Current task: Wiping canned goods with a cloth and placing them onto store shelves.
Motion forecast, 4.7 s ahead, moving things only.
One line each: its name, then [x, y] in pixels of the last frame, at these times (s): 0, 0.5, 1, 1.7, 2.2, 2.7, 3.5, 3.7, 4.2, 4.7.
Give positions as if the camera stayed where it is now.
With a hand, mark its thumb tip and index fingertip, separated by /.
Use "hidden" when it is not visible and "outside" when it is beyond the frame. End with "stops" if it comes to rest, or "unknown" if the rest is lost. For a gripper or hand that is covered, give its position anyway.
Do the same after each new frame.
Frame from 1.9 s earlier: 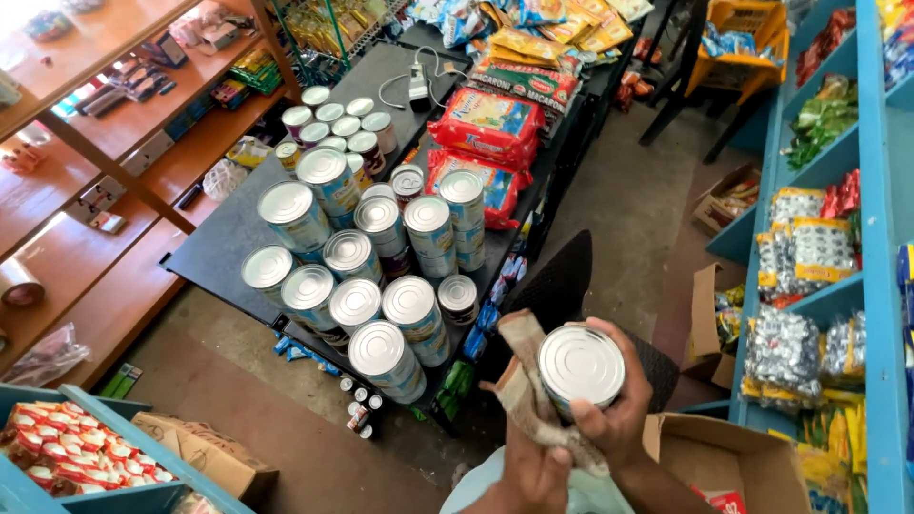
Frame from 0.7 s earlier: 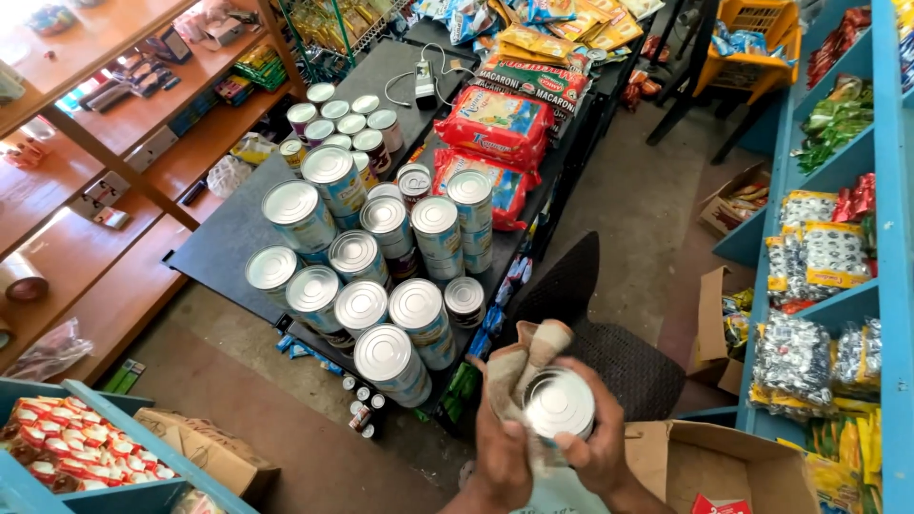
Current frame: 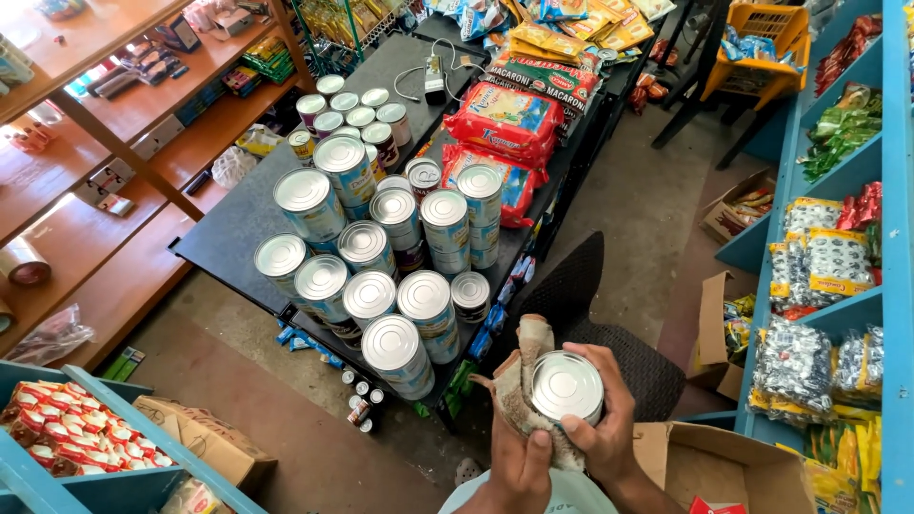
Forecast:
tin can with light blue label: [567, 390] [563, 389] [562, 410] [571, 388] [616, 422] [612, 440] [560, 446] [611, 453] [614, 449] [610, 437]
beige wiping cloth: [521, 391] [519, 399] [522, 375] [533, 385] [579, 419] [569, 418] [508, 455] [555, 443] [566, 438] [552, 413]
left hand: [542, 424]/[525, 357] [548, 440]/[513, 368] [508, 398]/[537, 348] [554, 427]/[526, 374] [604, 468]/[573, 409] [581, 465]/[563, 399] [560, 511]/outside [570, 482]/[540, 441] [589, 481]/[566, 461] [556, 433]/[535, 378]
right hand: [563, 421]/[564, 347] [558, 418]/[563, 349] [565, 442]/[559, 360] [574, 404]/[567, 346] [634, 419]/[607, 375] [636, 438]/[606, 392] outside/[576, 402] [647, 475]/[609, 409] [607, 447]/[605, 410] [635, 437]/[598, 391]

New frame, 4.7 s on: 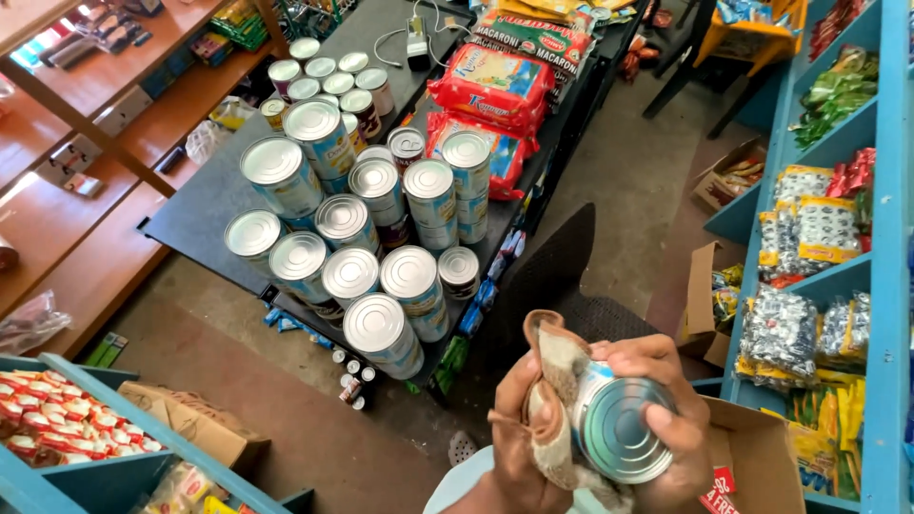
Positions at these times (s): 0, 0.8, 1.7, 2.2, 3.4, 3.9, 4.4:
tin can with light blue label: [618, 423] [585, 376] [571, 440] [556, 431] [568, 412] [559, 425] [536, 397]
beige wiping cloth: [558, 400] [529, 365] [537, 385] [522, 394] [523, 396] [520, 378] [501, 370]
left hand: [563, 421]/[540, 364] [516, 350]/[542, 334] [511, 397]/[554, 348] [507, 429]/[537, 350] [532, 450]/[531, 348] [501, 389]/[534, 370] [491, 381]/[519, 370]
right hand: [646, 423]/[605, 374] [593, 410]/[597, 334] [583, 433]/[554, 409] [576, 414]/[545, 399] [580, 403]/[553, 386] [562, 411]/[544, 406] [569, 411]/[557, 359]

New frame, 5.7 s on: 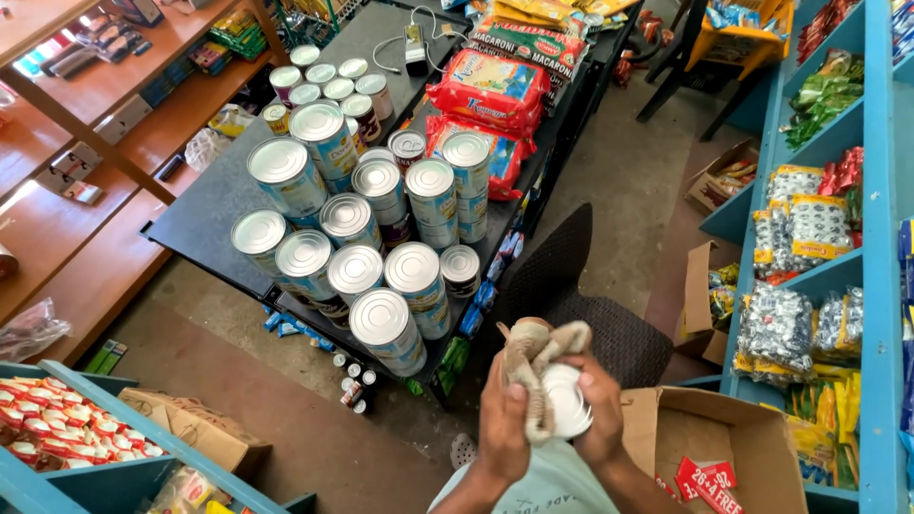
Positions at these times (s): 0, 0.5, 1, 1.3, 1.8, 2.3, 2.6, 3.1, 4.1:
tin can with light blue label: [564, 400] [577, 380] [574, 383] [567, 391] [569, 391] [577, 390] [587, 382] [587, 387] [579, 388]
beige wiping cloth: [531, 367] [543, 376] [539, 369] [539, 351] [539, 348] [543, 352] [547, 357] [550, 362] [547, 368]
left hand: [519, 388]/[536, 345] [559, 417]/[533, 349] [549, 399]/[539, 338] [535, 373]/[546, 334] [529, 365]/[543, 332] [530, 372]/[547, 337] [541, 387]/[547, 342] [541, 385]/[554, 349] [548, 396]/[540, 342]
right hand: [585, 386]/[551, 366] [605, 365]/[567, 347] [596, 364]/[556, 349] [593, 368]/[555, 354] [596, 363]/[555, 354] [604, 364]/[564, 353] [614, 355]/[571, 343] [614, 362]/[573, 352] [602, 363]/[562, 355]

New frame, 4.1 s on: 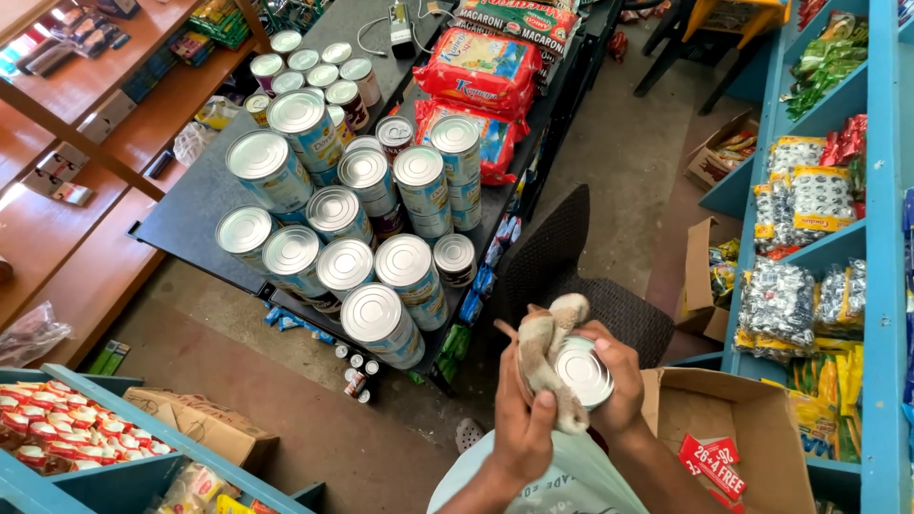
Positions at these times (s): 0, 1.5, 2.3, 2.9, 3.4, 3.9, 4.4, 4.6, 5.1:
tin can with light blue label: [580, 374] [558, 390] [562, 354] [591, 360] [566, 385] [577, 365] [546, 387] [536, 369] [552, 335]
beige wiping cloth: [546, 357] [522, 361] [519, 358] [581, 379] [531, 348] [544, 367] [512, 359] [500, 356] [528, 365]
left hand: [547, 386]/[538, 330] [528, 340]/[566, 321] [514, 355]/[526, 327] [575, 403]/[553, 356] [521, 348]/[538, 332] [548, 388]/[536, 332] [506, 347]/[532, 331] [491, 340]/[519, 324] [531, 374]/[528, 344]
right hand: [603, 348]/[561, 341] [575, 361]/[539, 353] [588, 358]/[568, 317] [612, 351]/[576, 327] [578, 373]/[551, 350] [593, 355]/[568, 326] [552, 369]/[529, 351] [560, 354]/[551, 340] [568, 336]/[557, 303]

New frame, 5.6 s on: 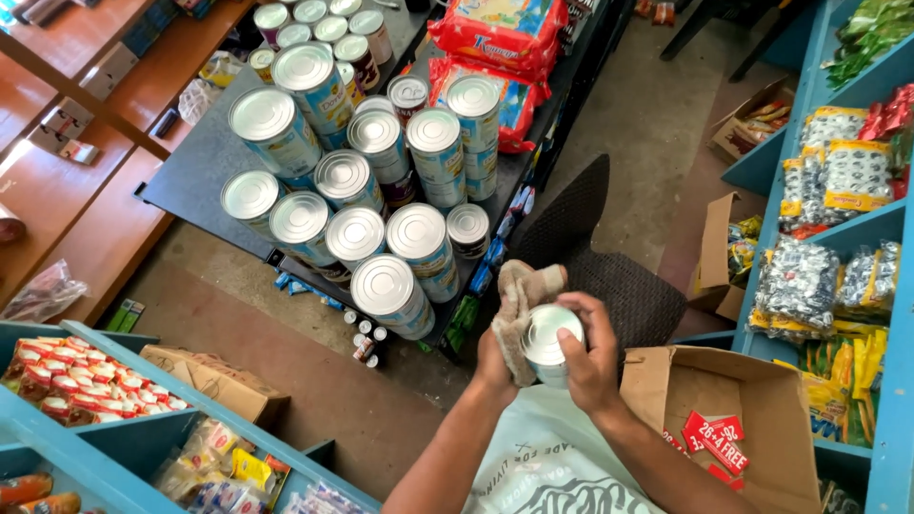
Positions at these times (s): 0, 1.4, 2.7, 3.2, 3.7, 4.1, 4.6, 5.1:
tin can with light blue label: [551, 343] [530, 330] [534, 355] [561, 366] [587, 348] [580, 362] [581, 344] [582, 348]
beige wiping cloth: [517, 314] [495, 336] [492, 341] [515, 342] [567, 348] [548, 345] [535, 355] [499, 353]
left hand: [501, 307]/[531, 302] [497, 340]/[504, 316] [509, 311]/[512, 314] [511, 321]/[529, 316] [569, 365]/[551, 349] [554, 350]/[530, 351] [530, 354]/[522, 344] [487, 332]/[501, 338]
right hand: [559, 332]/[558, 300] [560, 347]/[549, 292] [575, 330]/[553, 331] [607, 366]/[553, 327] [610, 346]/[582, 303] [615, 346]/[578, 323] [652, 335]/[601, 308] [660, 304]/[597, 301]

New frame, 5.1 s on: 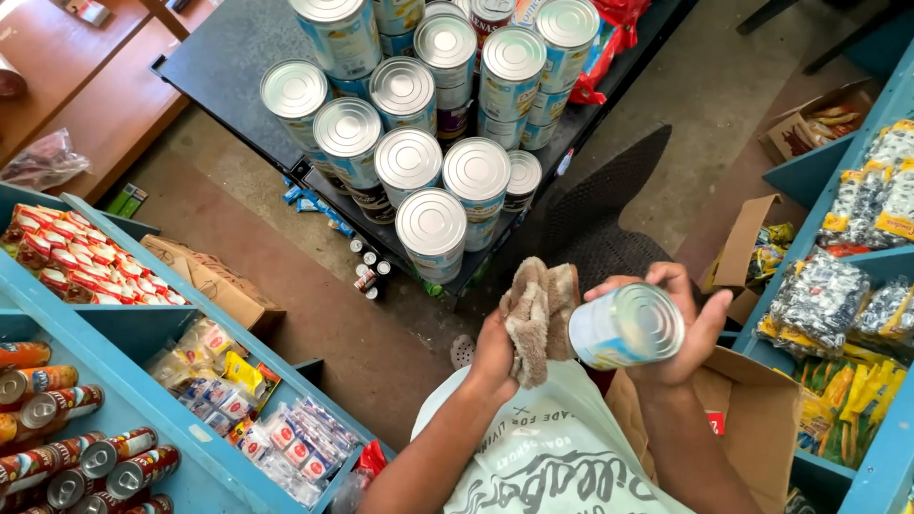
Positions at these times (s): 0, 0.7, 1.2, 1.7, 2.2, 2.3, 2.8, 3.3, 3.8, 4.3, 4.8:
tin can with light blue label: [627, 327] [569, 327] [609, 377] [600, 407] [618, 421] [614, 414] [582, 369] [535, 320] [551, 329] [545, 330] [543, 336]
beige wiping cloth: [536, 314] [521, 310] [564, 399] [534, 391] [570, 404] [561, 399] [527, 357] [500, 314] [519, 327] [497, 317] [499, 318]
left hand: [527, 291]/[541, 299] [507, 292]/[540, 296] [590, 439]/[569, 422] [534, 421]/[556, 345] [562, 434]/[552, 423] [566, 426]/[552, 422] [535, 389]/[527, 309] [494, 307]/[501, 282] [534, 339]/[512, 294] [502, 316]/[498, 288] [498, 309]/[506, 299]
right hand: [730, 299]/[656, 281] [573, 337]/[569, 287] [581, 390]/[585, 371] [563, 451]/[571, 453] [607, 442]/[607, 437] [591, 437]/[604, 436] [569, 415]/[575, 403] [534, 305]/[525, 290] [550, 332]/[551, 298] [542, 365]/[540, 291] [565, 368]/[551, 306]

